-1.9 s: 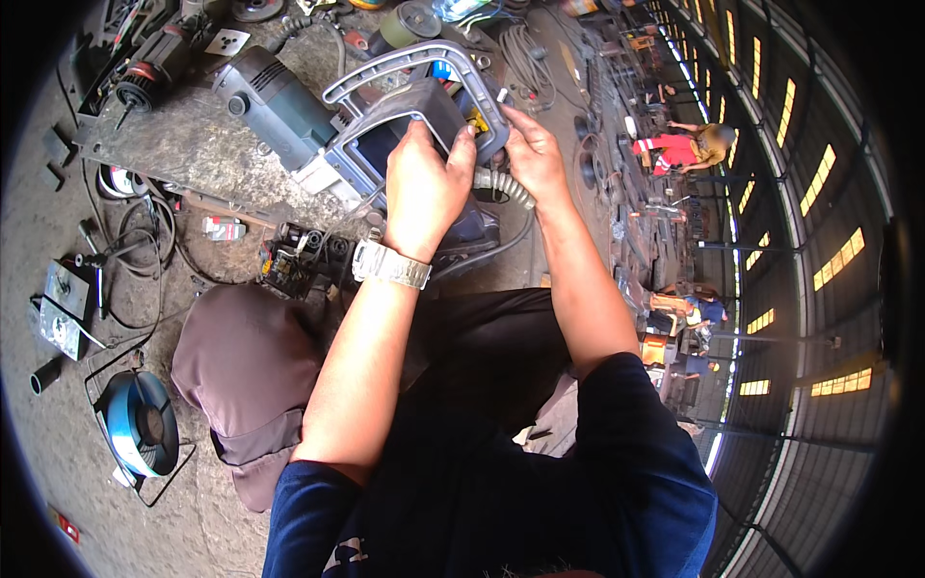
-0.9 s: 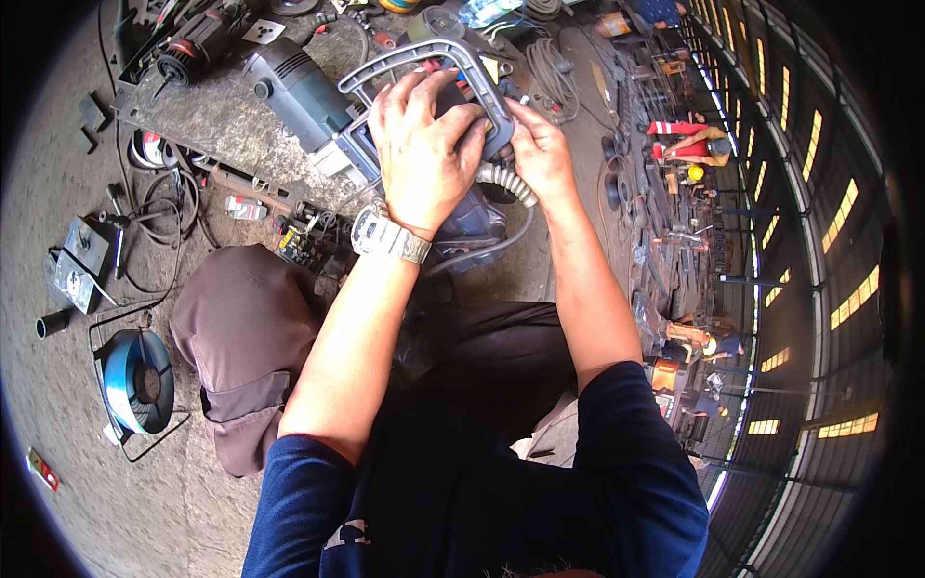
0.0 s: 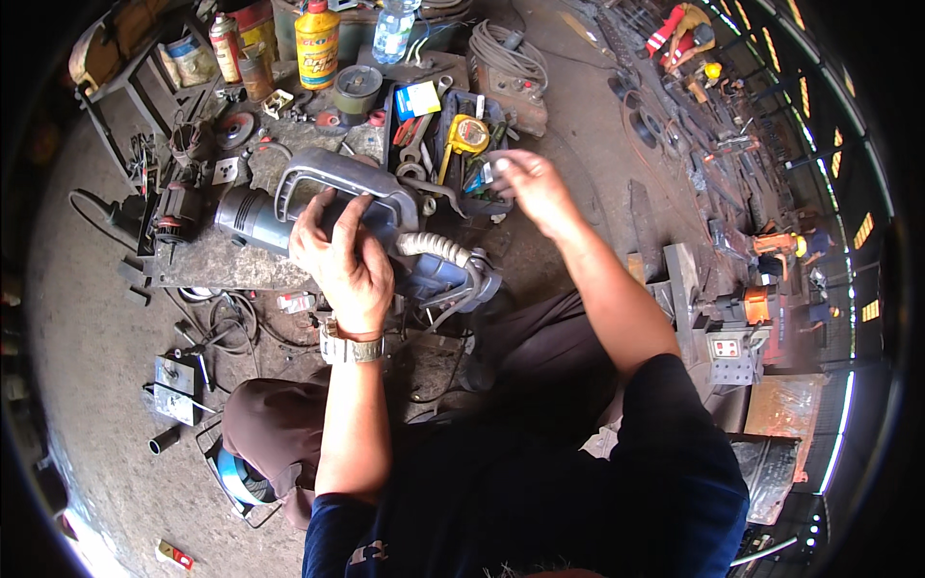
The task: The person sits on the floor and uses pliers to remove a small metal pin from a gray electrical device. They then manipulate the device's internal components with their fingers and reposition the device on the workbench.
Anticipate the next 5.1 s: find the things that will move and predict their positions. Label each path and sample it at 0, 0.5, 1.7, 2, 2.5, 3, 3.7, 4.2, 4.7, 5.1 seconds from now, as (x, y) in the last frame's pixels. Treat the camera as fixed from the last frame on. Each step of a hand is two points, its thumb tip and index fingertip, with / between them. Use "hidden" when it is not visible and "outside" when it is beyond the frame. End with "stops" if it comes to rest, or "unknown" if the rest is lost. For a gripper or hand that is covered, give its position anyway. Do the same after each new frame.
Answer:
gray electric drill machine with loop handle: (354, 231) (363, 229) (369, 228) (348, 228) (332, 233) (328, 225) (332, 231) (334, 230) (326, 228) (346, 227)
left hand: (361, 233)/(367, 194) (351, 236)/(358, 196) (350, 224)/(358, 185) (356, 219)/(328, 189) (383, 203)/(333, 171) (399, 193)/(350, 161) (406, 190)/(365, 159) (410, 190)/(374, 158) (400, 189)/(368, 161) (389, 191)/(363, 164)
right hand: (495, 164)/(486, 158) (500, 132)/(500, 125) (494, 174)/(500, 152) (491, 180)/(501, 155) (495, 179)/(510, 153) (510, 173)/(519, 146) (515, 179)/(527, 148) (518, 171)/(523, 143) (529, 150)/(530, 142) (532, 147)/(537, 147)

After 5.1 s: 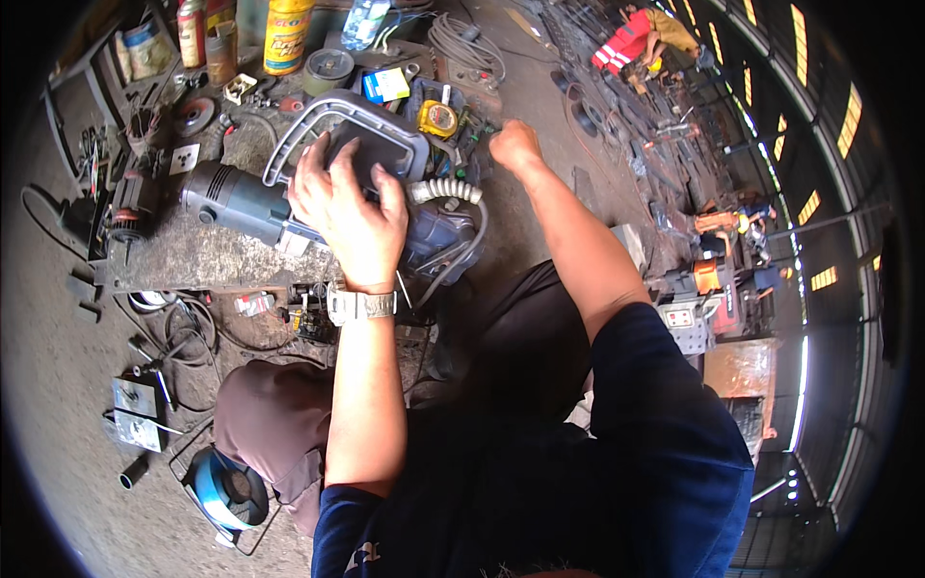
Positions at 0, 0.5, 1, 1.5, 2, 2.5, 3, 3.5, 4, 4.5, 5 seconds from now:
gray electric drill machine with loop handle: (332, 205) (349, 201) (353, 206) (357, 203) (355, 203) (355, 203) (357, 204) (359, 201) (358, 206) stops
green-handled needle-nose pliers: (478, 127) (510, 117) (536, 112) (543, 114) (585, 130) (561, 130) (557, 137) (535, 143) (533, 198) (574, 231) (606, 216)
left hand: (378, 168)/(354, 140) (367, 172)/(348, 143) (354, 172)/(335, 145) (348, 169)/(330, 143) (344, 169)/(324, 144) (343, 168)/(324, 144) (351, 171)/(337, 145) (360, 169)/(344, 143) (357, 170)/(342, 146) (345, 166)/(329, 142) (341, 167)/(326, 145)
right hand: (497, 136)/(500, 136) (528, 125)/(525, 117) (550, 140)/(546, 120) (555, 150)/(548, 118) (592, 158)/(583, 120) (571, 147)/(549, 121) (571, 151)/(547, 127) (541, 151)/(531, 133) (549, 208)/(543, 206) (586, 244)/(579, 224) (616, 222)/(602, 211)

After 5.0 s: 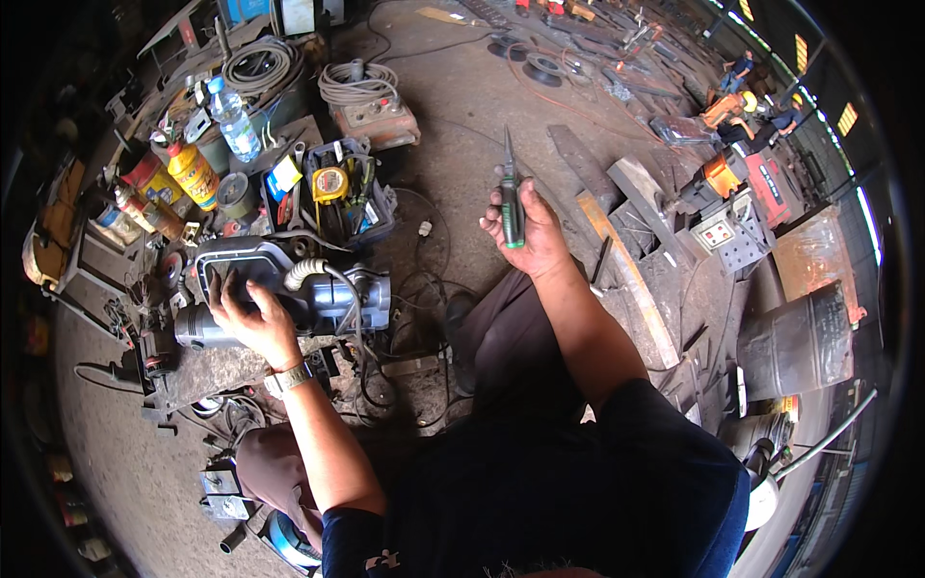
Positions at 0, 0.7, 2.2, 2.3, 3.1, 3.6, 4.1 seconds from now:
green-handled needle-nose pliers: (510, 185) (488, 196) (461, 217) (461, 217) (450, 218) (450, 223) (438, 274)
right hand: (523, 186)/(505, 182) (492, 197)/(485, 185) (460, 227)/(446, 211) (459, 227)/(445, 212) (446, 232)/(433, 217) (447, 238)/(433, 223) (434, 289)/(415, 268)

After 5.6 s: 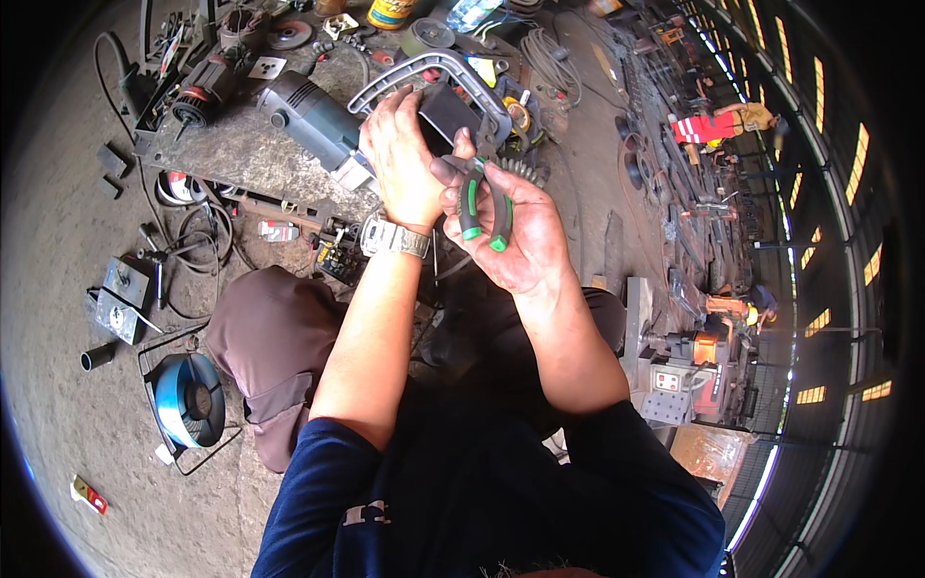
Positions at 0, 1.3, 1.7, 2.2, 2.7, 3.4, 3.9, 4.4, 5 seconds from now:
green-handled needle-nose pliers: (480, 176) (500, 170) (508, 176) (516, 175) (489, 173) (536, 172) (534, 169) (527, 168) (509, 172)
left hand: (466, 135)/(418, 90) (471, 134)/(428, 91) (473, 134)/(429, 92) (474, 136)/(430, 91) (472, 135)/(428, 92) (478, 133)/(436, 89) (482, 132)/(437, 88) (480, 133)/(436, 89) (475, 135)/(432, 94)
right hand: (499, 165)/(462, 143) (508, 147)/(474, 156) (515, 154)/(486, 169) (520, 159)/(490, 175) (515, 152)/(459, 152) (522, 169)/(518, 189) (520, 169)/(517, 190) (522, 160)/(512, 179) (532, 162)/(491, 148)

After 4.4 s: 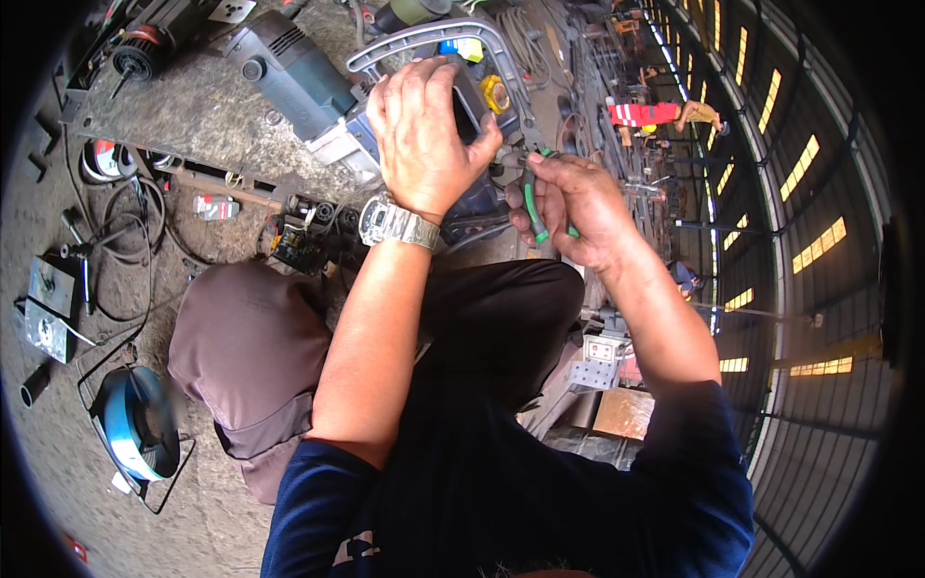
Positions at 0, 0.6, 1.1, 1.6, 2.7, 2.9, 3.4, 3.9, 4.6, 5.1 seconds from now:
green-handled needle-nose pliers: (536, 162) (528, 167) (519, 172) (509, 178) (493, 164) (491, 164) (499, 168) (500, 168) (496, 151) (496, 146)
left hand: (488, 116)/(456, 61) (483, 118)/(453, 66) (480, 115)/(454, 66) (480, 119)/(470, 72) (460, 101)/(495, 75) (459, 102)/(494, 75) (459, 98)/(483, 72) (461, 95)/(462, 82) (471, 101)/(463, 84) (484, 113)/(465, 84)
right hand: (534, 153)/(517, 171) (547, 158)/(520, 141) (536, 163)/(511, 154) (530, 170)/(492, 166) (488, 160)/(473, 166) (484, 160)/(471, 167) (511, 161)/(476, 164) (520, 163)/(468, 162) (526, 140)/(482, 117) (527, 125)/(483, 107)

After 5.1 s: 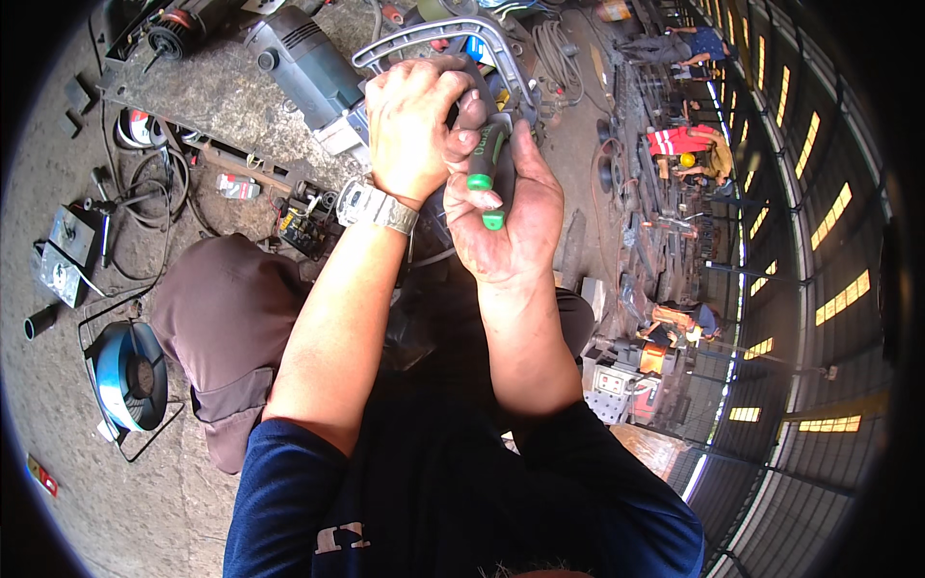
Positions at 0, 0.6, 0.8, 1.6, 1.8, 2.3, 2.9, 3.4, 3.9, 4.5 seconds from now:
green-handled needle-nose pliers: (493, 144) (524, 179) (530, 180) (533, 186) (526, 185) (498, 152) (531, 180) (536, 175) stops
left hand: (487, 112)/(471, 84) (479, 100)/(475, 85) (479, 99)/(473, 86) (477, 99)/(476, 84) (476, 99)/(475, 84) (484, 113)/(476, 85) (476, 98)/(474, 80) (472, 99)/(471, 80) (486, 103)/(475, 79) (483, 104)/(475, 79)
right hand: (529, 126)/(480, 104) (541, 160)/(506, 168) (547, 166)/(512, 174) (543, 171)/(513, 179) (538, 170)/(510, 170) (537, 136)/(494, 113) (528, 163)/(507, 173) (522, 167)/(510, 169) (507, 166)/(506, 163) (513, 166)/(510, 164)

